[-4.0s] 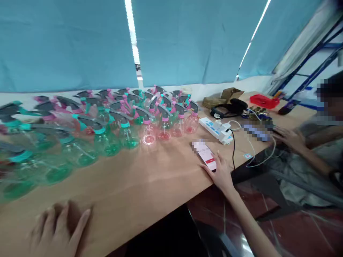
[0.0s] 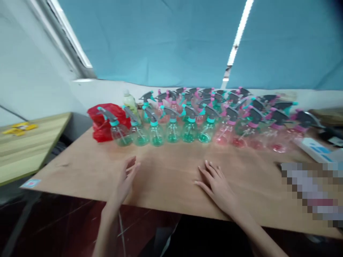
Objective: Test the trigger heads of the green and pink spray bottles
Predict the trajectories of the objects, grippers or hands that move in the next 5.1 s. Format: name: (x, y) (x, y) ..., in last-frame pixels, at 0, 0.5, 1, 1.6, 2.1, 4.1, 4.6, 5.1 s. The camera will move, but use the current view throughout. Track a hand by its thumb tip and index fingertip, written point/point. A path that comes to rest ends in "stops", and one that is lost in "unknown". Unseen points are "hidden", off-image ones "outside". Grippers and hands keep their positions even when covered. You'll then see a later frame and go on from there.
green spray bottle with grey trigger head: (119, 131) (119, 131) (139, 146) (173, 170) (188, 157) stops
left hand: (138, 164)/(136, 159) (117, 129)/(110, 126) unknown
right hand: (198, 183)/(200, 168) (198, 186)/(200, 169) (185, 195)/(188, 176) (176, 197)/(180, 157) (183, 179)/(187, 145) (200, 162)/(196, 150) stops

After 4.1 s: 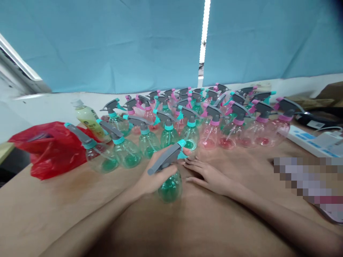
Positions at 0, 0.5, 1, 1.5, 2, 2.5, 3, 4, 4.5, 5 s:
left hand: (179, 167)/(189, 154) (176, 170)/(186, 163) unknown

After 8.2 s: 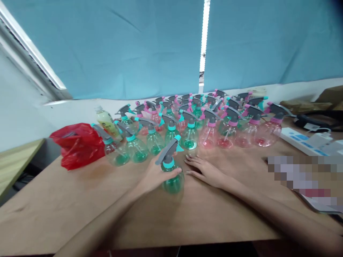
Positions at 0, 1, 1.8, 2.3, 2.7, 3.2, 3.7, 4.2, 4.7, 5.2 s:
green spray bottle with grey trigger head: (171, 172) (92, 161) (90, 153) stops
green spray bottle with grey trigger head: (114, 148) (112, 153) (108, 171) (145, 186) (171, 184) (174, 175) (175, 171) stops
left hand: (180, 169)/(177, 153) (90, 154)/(92, 152) (80, 175)/(71, 163) (148, 184)/(144, 172) (180, 186)/(172, 162) (185, 160)/(189, 150) (180, 160)/(187, 156) (182, 159)/(191, 148) (185, 157)/(191, 145) (183, 158)/(191, 150)
right hand: (188, 174)/(184, 162) (96, 138)/(108, 132) (93, 159)/(101, 143) (133, 184)/(147, 141) (172, 214)/(169, 172) (176, 201)/(173, 165) (196, 177)/(190, 157) (195, 172)/(190, 157) stops

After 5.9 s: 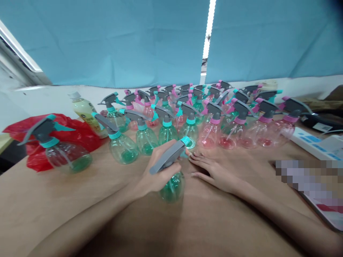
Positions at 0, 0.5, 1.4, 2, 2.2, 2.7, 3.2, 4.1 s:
left hand: (180, 166)/(189, 158) (182, 161)/(189, 147) (179, 167)/(184, 162) (179, 163)/(188, 146) (179, 162)/(188, 146) (177, 163)/(188, 153) (178, 164)/(182, 160) (182, 159)/(190, 144)

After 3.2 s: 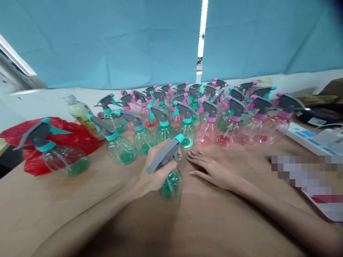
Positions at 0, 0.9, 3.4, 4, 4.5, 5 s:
green spray bottle with grey trigger head: (169, 176) (171, 174) (168, 175) (118, 184) (86, 169) (85, 160)
left hand: (175, 163)/(179, 159) (179, 159)/(186, 143) (174, 176)/(171, 160) (120, 188)/(117, 174) (90, 169)/(83, 159) (91, 159)/(83, 155)
right hand: (192, 175)/(186, 158) (192, 175)/(186, 158) (191, 174)/(185, 158) (191, 175)/(187, 160) (153, 169)/(152, 160) (111, 156)/(123, 138)

